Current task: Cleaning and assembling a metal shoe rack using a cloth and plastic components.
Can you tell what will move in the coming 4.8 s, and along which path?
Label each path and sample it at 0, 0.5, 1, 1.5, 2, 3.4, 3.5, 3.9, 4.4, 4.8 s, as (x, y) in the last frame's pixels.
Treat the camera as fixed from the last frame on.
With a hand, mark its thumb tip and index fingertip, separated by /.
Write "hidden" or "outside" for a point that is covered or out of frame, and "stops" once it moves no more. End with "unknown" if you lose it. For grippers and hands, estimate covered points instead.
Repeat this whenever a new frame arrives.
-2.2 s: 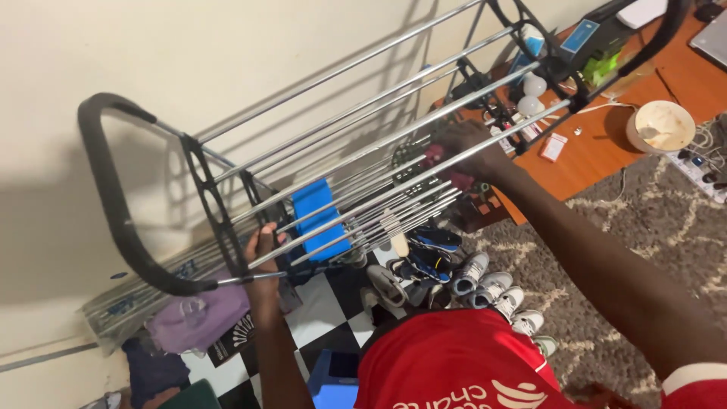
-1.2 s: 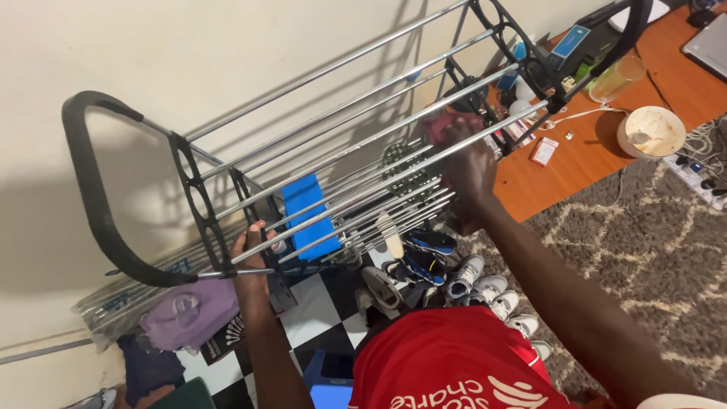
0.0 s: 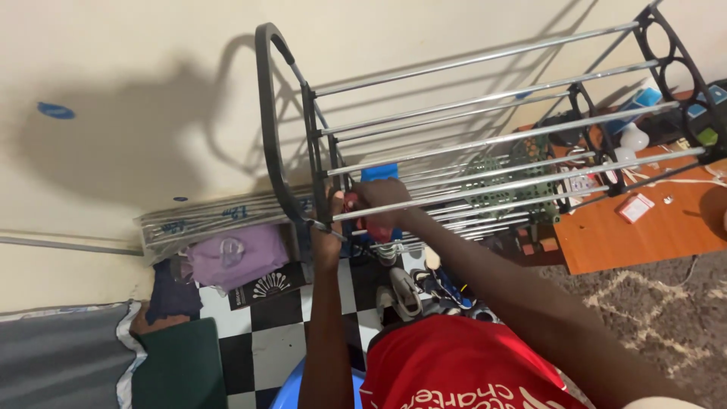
maroon cloth: (370, 218) (387, 202) (384, 162) (381, 191) (456, 163) (460, 165) (461, 162) (474, 162) stops
left hand: (341, 194)/(339, 185) (345, 195)/(327, 175) (349, 168)/(344, 161) (349, 168)/(358, 173) (338, 171)/(337, 171) (338, 169)/(335, 157) (337, 170)/(335, 158) (309, 244)/(309, 238) (375, 250)/(388, 248) (381, 231)/(387, 238)
right hand: (353, 210)/(357, 196) (386, 189)/(385, 175) (388, 165)/(385, 144) (358, 181)/(362, 173) (436, 151)/(443, 151) (438, 159)/(447, 152) (446, 161)/(453, 145) (461, 207)/(467, 172) (430, 244)/(418, 246) (413, 230)/(407, 229)

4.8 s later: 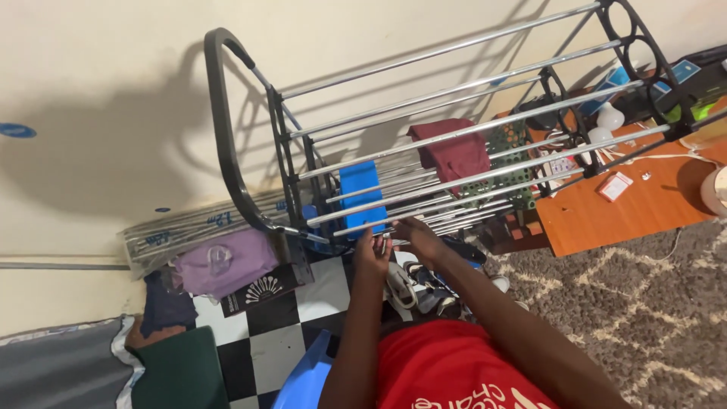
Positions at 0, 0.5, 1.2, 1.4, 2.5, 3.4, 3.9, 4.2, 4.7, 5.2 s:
maroon cloth: (453, 150) (453, 150) (453, 150) (453, 150) (453, 150) (443, 143) (449, 155) (510, 139) (514, 143) (398, 174)
blue rectangular pouch: (362, 199) (405, 235) (524, 259) (569, 263) (618, 234) (604, 241) stops
left hand: (365, 226)/(372, 233) (385, 260)/(385, 253) (472, 265)/(467, 262) (515, 258)/(509, 255) (523, 244)/(521, 248) (494, 159)/(500, 143) (463, 136)/(463, 132) (548, 108)/(545, 116) (550, 112)/(544, 121) (425, 147)/(418, 139)
right hand: (395, 223)/(389, 222) (420, 212)/(405, 214) (555, 251)/(536, 245) (605, 266)/(583, 257) (654, 250)/(654, 256) (545, 148)/(546, 149) (537, 142)/(548, 143) (544, 143)/(572, 128) stops

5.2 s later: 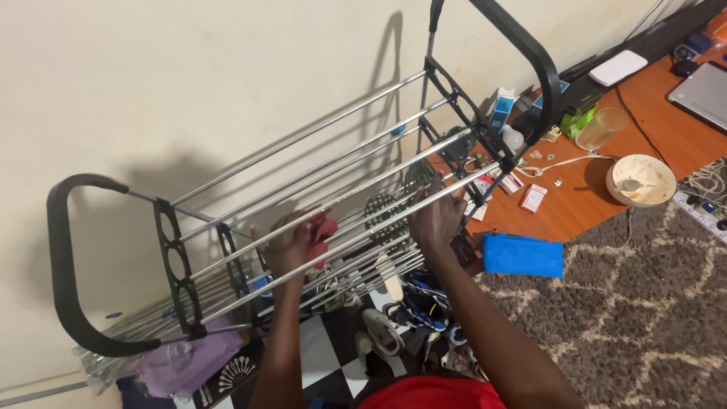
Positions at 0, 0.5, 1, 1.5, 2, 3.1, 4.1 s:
maroon cloth: (319, 235) (406, 184) (434, 159) (416, 181) (341, 216) (289, 231) (292, 213)
left hand: (312, 219)/(309, 211) (394, 165)/(403, 163) (439, 150)/(435, 149) (420, 157)/(412, 173) (331, 198)/(341, 202) (275, 229)/(243, 228) (287, 235)/(259, 229)
right hand: (421, 189)/(442, 170) (422, 191)/(441, 170) (419, 201)/(446, 168) (420, 191)/(447, 169) (414, 197)/(436, 172) (417, 189)/(439, 163) (292, 244)/(277, 218)

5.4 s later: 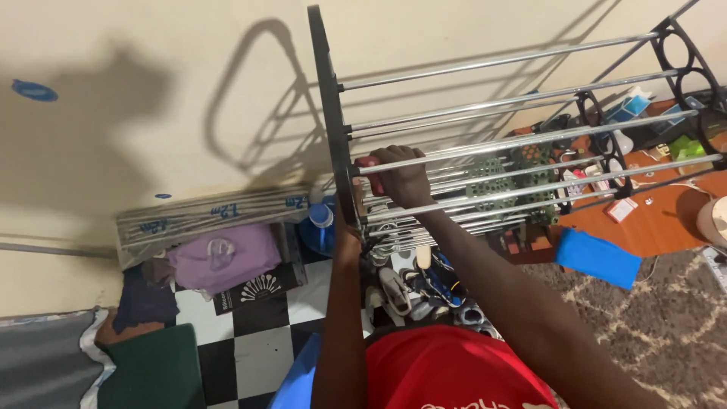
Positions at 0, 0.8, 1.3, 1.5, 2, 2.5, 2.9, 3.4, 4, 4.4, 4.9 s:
maroon cloth: (374, 174) (444, 131) (366, 154) (373, 149) (467, 128) (394, 147) (378, 150) (522, 127) (562, 118) (537, 127) (543, 134)
left hand: (358, 180)/(364, 184) (361, 152)/(365, 157) (353, 149)/(363, 149) (356, 148)/(362, 142) (346, 153)/(352, 153) (352, 158)/(352, 148) (357, 152)/(354, 146) (352, 150)/(344, 143) (343, 146)/(330, 132) (325, 164)/(325, 153) (365, 281)/(374, 287)
right hand: (368, 167)/(373, 157) (455, 121)/(445, 112) (356, 141)/(356, 131) (362, 139)/(367, 131) (458, 124)/(463, 123) (397, 151)/(393, 148) (370, 142)/(380, 133) (515, 120)/(517, 123) (543, 118)/(548, 104) (532, 124)/(550, 102) (570, 149)/(586, 125)

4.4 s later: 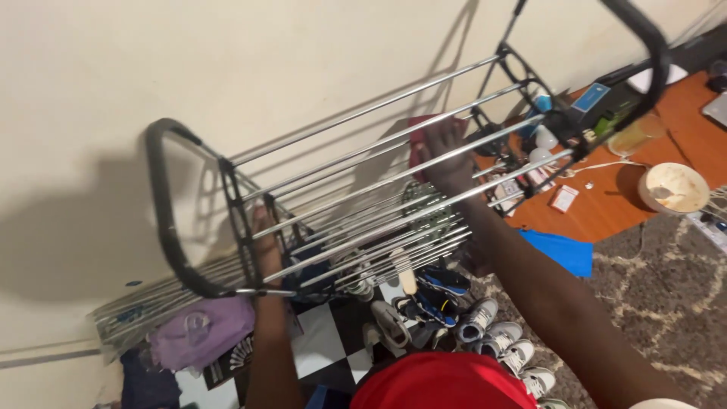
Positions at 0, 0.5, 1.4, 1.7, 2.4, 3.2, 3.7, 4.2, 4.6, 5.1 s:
maroon cloth: (429, 143) (437, 148) (438, 149) (410, 160) (443, 151) (443, 150) (434, 156) (391, 170) (339, 199) (340, 189)
left hand: (262, 221)/(262, 211) (311, 324)/(326, 327) (458, 125)/(455, 125) (422, 142)/(420, 139) (485, 108)/(471, 126) (484, 110)/(472, 126) (465, 122)/(466, 120) (409, 148)/(415, 141) (355, 172)/(349, 160) (353, 180)/(345, 160)
right hand: (422, 143)/(430, 121) (463, 155)/(471, 131) (477, 162)/(475, 137) (479, 159)/(478, 136) (477, 160)/(479, 131) (478, 166)/(482, 131) (478, 165)/(478, 135) (478, 163)/(473, 138) (473, 164)/(473, 141) (474, 169)/(473, 144)

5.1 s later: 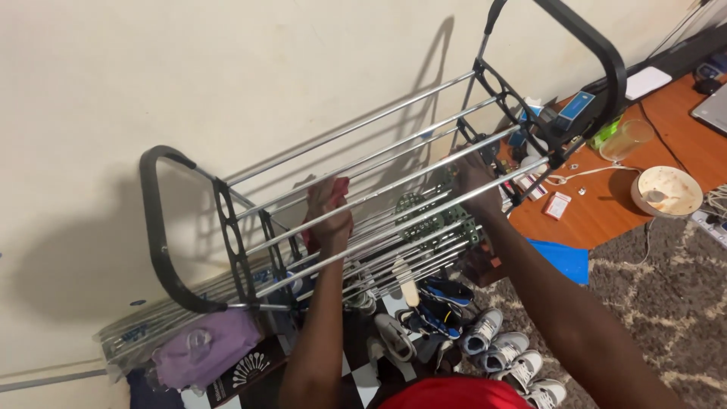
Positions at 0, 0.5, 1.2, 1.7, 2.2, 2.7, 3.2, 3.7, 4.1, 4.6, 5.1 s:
maroon cloth: (328, 204) (358, 223) (446, 304) (437, 312) (444, 311) (443, 308) (468, 307) (479, 301) (470, 312) (459, 311) (454, 313)
green perforated plastic piece: hidden (455, 190) (455, 190) (457, 186) (462, 191) (462, 189) (539, 245) (561, 235) (553, 219) (557, 225) (558, 223)
left hand: (341, 195)/(331, 176) (358, 211)/(350, 196) (427, 281)/(444, 273) (412, 289)/(431, 284) (425, 287)/(443, 281) (427, 285)/(442, 276) (455, 276)/(473, 272) (465, 279)/(481, 273) (455, 279)/(469, 274) (441, 291)/(454, 285) (438, 293)/(450, 286)
right hand: (457, 177)/(453, 153) (461, 175)/(459, 161) (476, 231)/(480, 220) (443, 204)/(463, 182) (452, 215)/(475, 195) (462, 219)/(488, 199) (515, 257)/(559, 233) (547, 228)/(576, 225) (537, 229)/(552, 202) (536, 233)/(542, 206) (520, 262)/(539, 243)

